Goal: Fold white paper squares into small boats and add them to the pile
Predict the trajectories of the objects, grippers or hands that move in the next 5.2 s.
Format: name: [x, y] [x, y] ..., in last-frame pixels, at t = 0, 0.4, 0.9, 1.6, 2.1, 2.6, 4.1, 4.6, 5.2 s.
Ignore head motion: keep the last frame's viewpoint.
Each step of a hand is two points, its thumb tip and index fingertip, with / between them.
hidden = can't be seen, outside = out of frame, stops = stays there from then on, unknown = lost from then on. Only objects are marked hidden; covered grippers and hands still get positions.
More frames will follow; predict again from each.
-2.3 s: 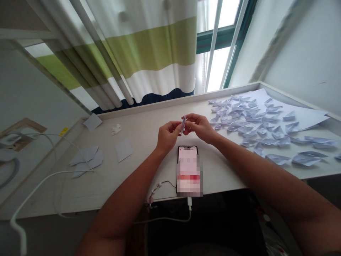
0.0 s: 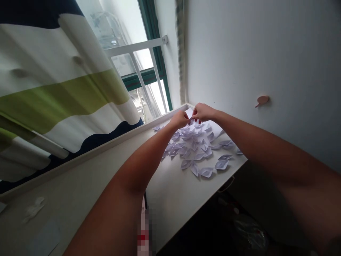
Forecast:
white paper square: [45, 240] [45, 240] [45, 244] [46, 249] [47, 252] outside [120, 186] [120, 182] [121, 184]
left hand: [190, 123]/[188, 123] [179, 122]/[178, 123] [107, 163]/[107, 164] outside outside outside [115, 185]/[116, 180] [114, 185]/[120, 181] [114, 185]/[116, 188]

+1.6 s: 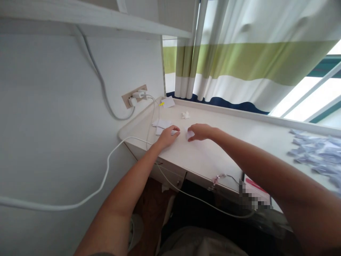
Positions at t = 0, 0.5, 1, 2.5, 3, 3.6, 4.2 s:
white paper square: [190, 135] [191, 137] [192, 138] [259, 145] [263, 143] stops
left hand: [178, 133]/[180, 131] [186, 135]/[187, 132] [188, 131]/[189, 130] [264, 142]/[254, 138] [270, 142]/[257, 141] [269, 142]/[254, 143] [266, 141]/[255, 144]
right hand: [189, 141]/[188, 133] [192, 138]/[190, 136] [196, 137]/[194, 138] [272, 143]/[272, 144] [271, 139]/[265, 140] [273, 139]/[266, 147] [273, 139]/[266, 147]

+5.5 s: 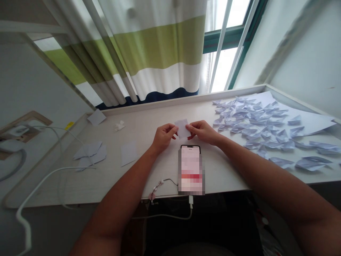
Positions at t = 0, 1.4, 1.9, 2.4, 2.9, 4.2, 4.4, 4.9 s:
left hand: [180, 127]/[178, 132] [181, 127]/[178, 129] [183, 131]/[178, 128] [181, 130]/[180, 129] [182, 129]/[177, 122] [183, 130]/[178, 132] stops
right hand: [185, 126]/[186, 135] [184, 127]/[185, 133] [182, 130]/[183, 127] [184, 129]/[183, 129] [182, 130]/[184, 132] [181, 130]/[183, 134] [179, 130]/[184, 137] [180, 129]/[188, 138]

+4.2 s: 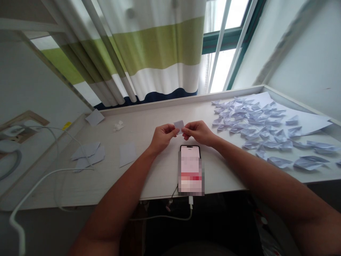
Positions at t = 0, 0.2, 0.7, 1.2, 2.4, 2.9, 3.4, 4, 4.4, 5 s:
white paper square: [179, 127] [179, 127] [180, 128] [181, 129] [179, 130] [182, 133] [183, 131] [186, 134] [183, 128] [183, 129]
left hand: [183, 130]/[178, 132] [182, 129]/[178, 132] [183, 129]/[179, 133] [184, 129]/[179, 132] [179, 127]/[178, 131] [184, 130]/[180, 131] [185, 131]/[183, 133] [187, 135]/[184, 139] [183, 126]/[181, 134] unknown

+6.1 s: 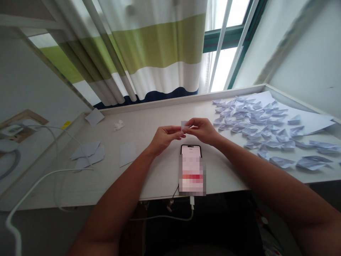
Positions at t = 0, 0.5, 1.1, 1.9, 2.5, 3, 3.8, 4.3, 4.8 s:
white paper square: [184, 127] [185, 127] [186, 126] [181, 126] [181, 130] [181, 132] [179, 131] [181, 130] [183, 128]
left hand: [186, 133]/[185, 129] [187, 135]/[185, 131] [185, 130]/[183, 130] [182, 127]/[181, 124] [187, 130]/[186, 131] [181, 131]/[181, 140] [182, 126]/[180, 127] [182, 130]/[180, 124] [184, 132]/[181, 123]
right hand: [181, 132]/[185, 130] [181, 131]/[185, 119] [181, 127]/[186, 133] [180, 132]/[180, 127] [177, 138]/[182, 137] [179, 137]/[182, 138] [180, 130]/[181, 129] [181, 135]/[176, 130] [181, 133]/[179, 128]

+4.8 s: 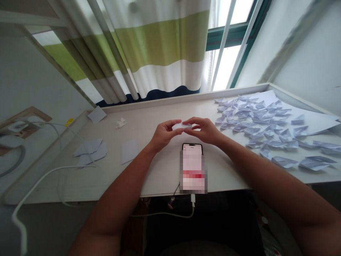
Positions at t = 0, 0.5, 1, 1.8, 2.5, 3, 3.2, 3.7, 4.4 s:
left hand: [186, 130]/[183, 121] [185, 128]/[184, 122] [187, 131]/[183, 121] [184, 124]/[181, 126] [185, 126]/[180, 122] [179, 125]/[179, 120] [183, 126]/[180, 121] [187, 130]/[183, 131] [186, 130]/[183, 127]
right hand: [183, 131]/[181, 126] [183, 130]/[181, 126] [183, 129]/[182, 127] [183, 126]/[186, 126] [181, 126]/[184, 128] [185, 124]/[185, 124] [184, 125]/[185, 124] [183, 129]/[186, 129] [185, 127]/[186, 127]

